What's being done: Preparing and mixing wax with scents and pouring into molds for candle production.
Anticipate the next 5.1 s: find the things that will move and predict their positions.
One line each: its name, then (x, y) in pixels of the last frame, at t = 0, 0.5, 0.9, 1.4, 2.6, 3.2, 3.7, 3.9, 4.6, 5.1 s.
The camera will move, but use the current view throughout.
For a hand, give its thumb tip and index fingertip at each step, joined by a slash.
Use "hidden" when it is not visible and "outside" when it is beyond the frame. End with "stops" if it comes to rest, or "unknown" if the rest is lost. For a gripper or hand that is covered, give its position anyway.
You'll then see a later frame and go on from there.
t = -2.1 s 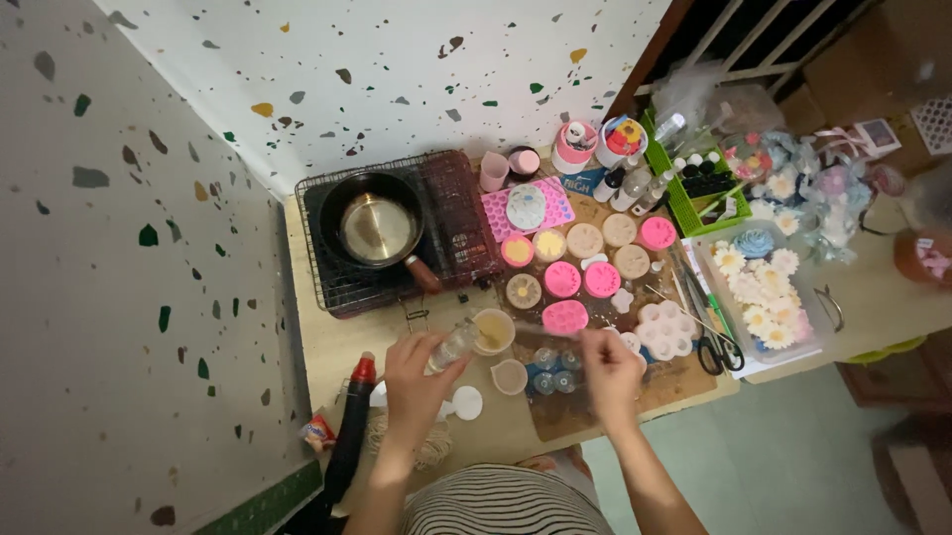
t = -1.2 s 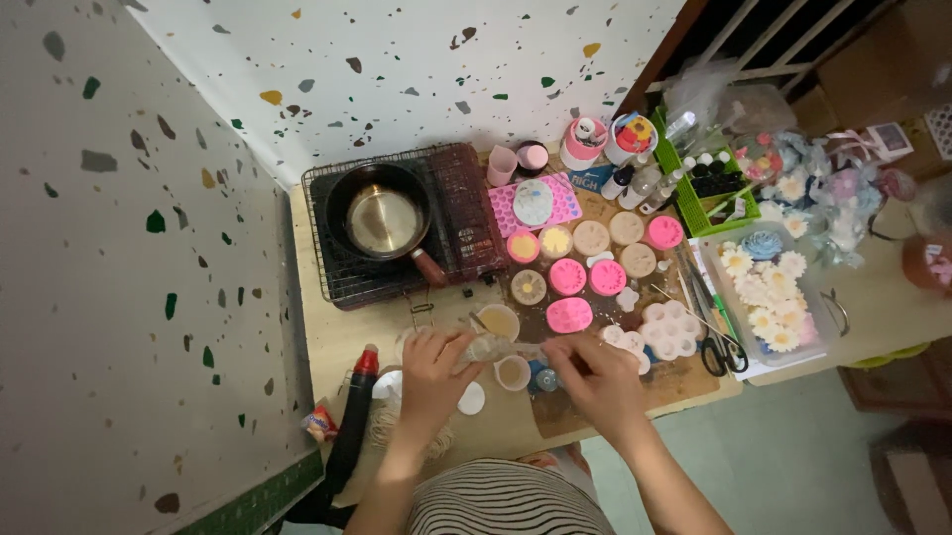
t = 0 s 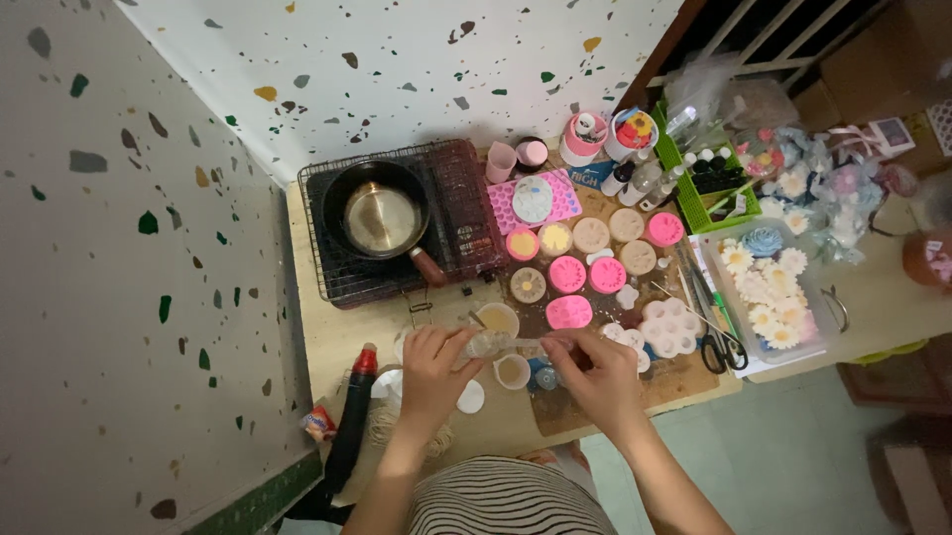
small clear bottle: (478, 346) (478, 342) (458, 333) (449, 342) (471, 352) (446, 354) (446, 349) (456, 338) (506, 299) (562, 281)
clear plastic pipette: (522, 343) (534, 337) (562, 330) (541, 335) (542, 351) (540, 332) (540, 332) (538, 327) (511, 330) (723, 159)
left hand: (486, 363)/(475, 329) (477, 360)/(471, 329) (466, 347)/(452, 323) (462, 353)/(446, 330) (477, 366)/(464, 342) (460, 363)/(447, 340) (461, 358)/(443, 335) (470, 351)/(451, 330) (520, 309)/(499, 288) (576, 288)/(555, 268)
right hand: (547, 344)/(551, 336) (564, 335)/(563, 331) (605, 329)/(599, 335) (565, 335)/(570, 342) (588, 362)/(586, 352) (566, 336)/(572, 338) (561, 335)/(563, 330) (559, 332)/(562, 328) (530, 326)/(530, 327) (744, 167)/(748, 164)

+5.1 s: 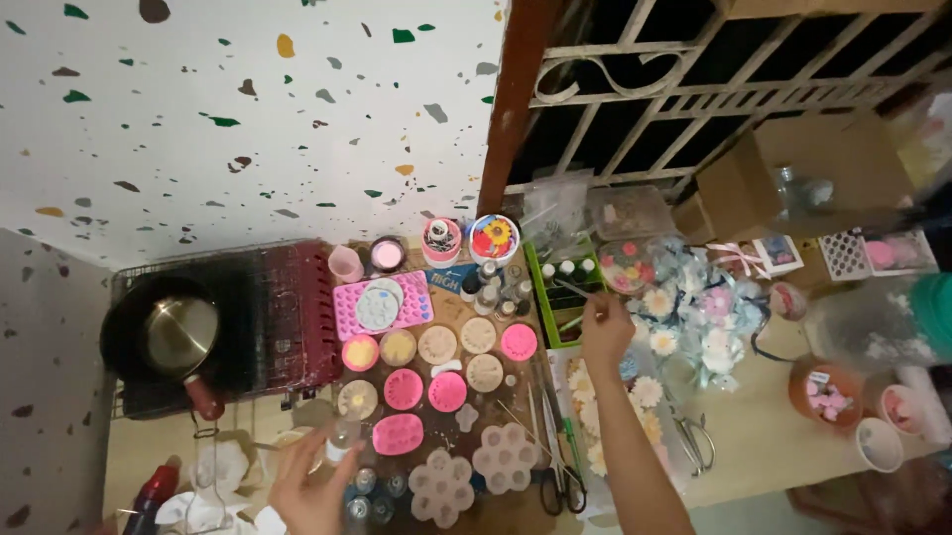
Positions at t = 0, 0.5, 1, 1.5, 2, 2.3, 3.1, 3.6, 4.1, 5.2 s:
small clear bottle: (342, 440) (380, 431) (436, 424) (467, 433) (479, 409) (535, 262) (510, 280) (487, 304) stops
small white bottle cap: hidden hidden (485, 403) (494, 422) (489, 400) hidden hidden hidden hidden hidden
small translucent measuring cup: (313, 510) (313, 510) (313, 510) (313, 510) (313, 510) (313, 510) (313, 510) (313, 510) (333, 508) (309, 480)
left hand: (355, 449)/(327, 429) (393, 443)/(369, 416) (447, 438)/(425, 409) (472, 454)/(460, 417) (491, 425)/(472, 392) (462, 397)/(411, 351) unknown
right hand: (593, 301)/(599, 297) (534, 347)/(541, 342) (498, 413)/(495, 395) (495, 437)/(497, 400) (495, 401)/(497, 393) (534, 269)/(548, 261) (515, 269)/(524, 259) (477, 368)/(480, 359) outside/(343, 498) (311, 492)/(330, 458)

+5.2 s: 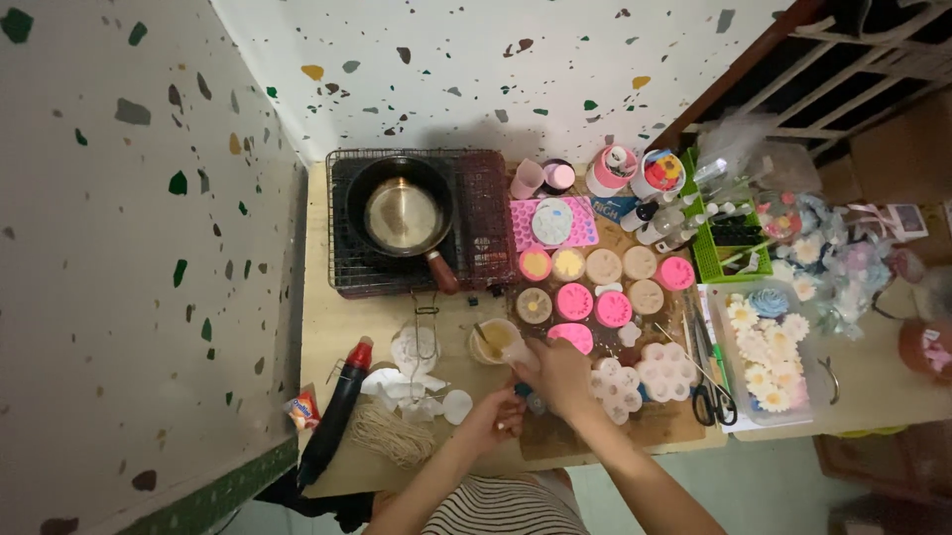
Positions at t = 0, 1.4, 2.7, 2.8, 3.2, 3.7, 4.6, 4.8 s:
small translucent measuring cup: (518, 354) (514, 338) (509, 396) stops
left hand: (515, 398)/(518, 394) (509, 388)/(519, 376) (477, 393)/(462, 359) (475, 387)/(462, 356) (479, 360)/(473, 340) (481, 346)/(475, 337) stops
right hand: (517, 365)/(529, 339) (506, 343)/(525, 328) (472, 326)/(474, 314) (478, 327)/(480, 321) (504, 353)/(503, 344) (505, 350)/(506, 344) stops

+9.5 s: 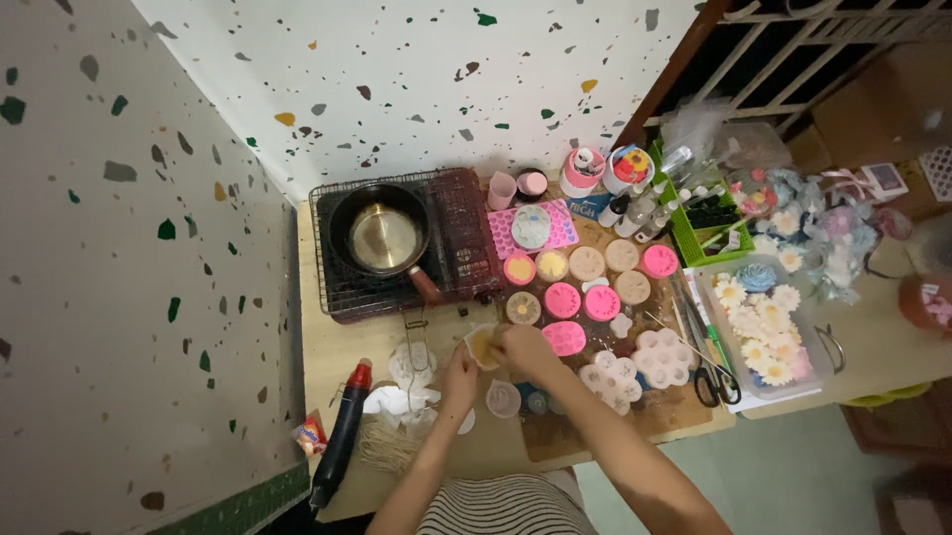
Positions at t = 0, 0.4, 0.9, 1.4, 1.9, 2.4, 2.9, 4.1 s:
right hand: (495, 350)/(499, 345) (492, 352)/(493, 346) (490, 348)/(493, 344) (490, 349)/(492, 342) (488, 353)/(489, 345) (489, 348)/(492, 343) (489, 349)/(489, 343) (593, 317)/(598, 307)

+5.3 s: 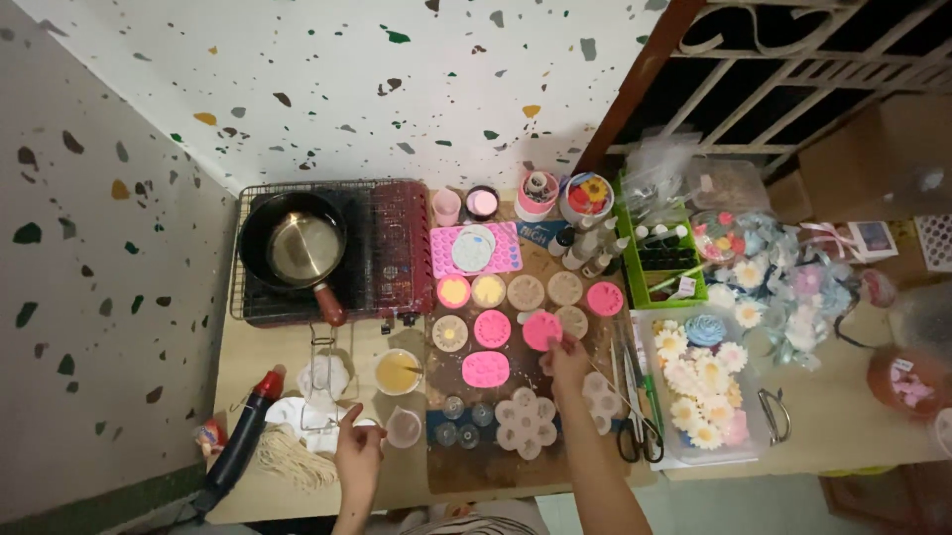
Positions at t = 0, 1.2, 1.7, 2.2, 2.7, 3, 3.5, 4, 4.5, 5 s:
thin stirring spoon: (412, 370) (412, 370) (412, 370) (412, 370) (412, 370) (409, 374) (392, 383) (405, 379) stops
left hand: (375, 429)/(362, 407) (367, 442)/(360, 422) (366, 445)/(360, 426) (372, 440)/(366, 421) (391, 414)/(381, 399) (380, 386)/(377, 374) (381, 388)/(388, 377) (390, 385)/(390, 371) (391, 389)/(383, 369) (385, 389)/(382, 370)
right hand: (550, 337)/(555, 332) (539, 333)/(544, 319) (537, 321)/(535, 313) (571, 301)/(574, 297) (448, 385)/(454, 368) (408, 390)/(414, 364) (383, 395)/(387, 384) (388, 395)/(394, 384) (402, 389)/(405, 384) (393, 398)/(402, 392)

